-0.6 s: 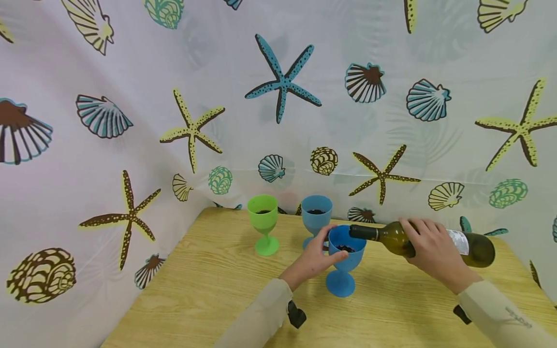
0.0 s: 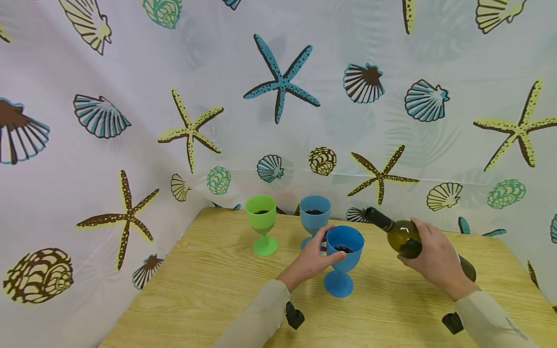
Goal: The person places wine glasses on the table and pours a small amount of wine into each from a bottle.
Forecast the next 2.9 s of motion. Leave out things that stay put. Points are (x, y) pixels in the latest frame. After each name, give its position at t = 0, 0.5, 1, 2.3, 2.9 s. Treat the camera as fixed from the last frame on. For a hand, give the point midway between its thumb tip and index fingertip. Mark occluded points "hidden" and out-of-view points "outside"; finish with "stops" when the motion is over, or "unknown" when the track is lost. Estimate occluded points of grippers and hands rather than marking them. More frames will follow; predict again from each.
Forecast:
dark green wine bottle: (422, 247) (426, 241) (432, 235) (433, 228) hidden
right hand: (378, 232) (388, 224) (401, 214) (407, 208) unknown

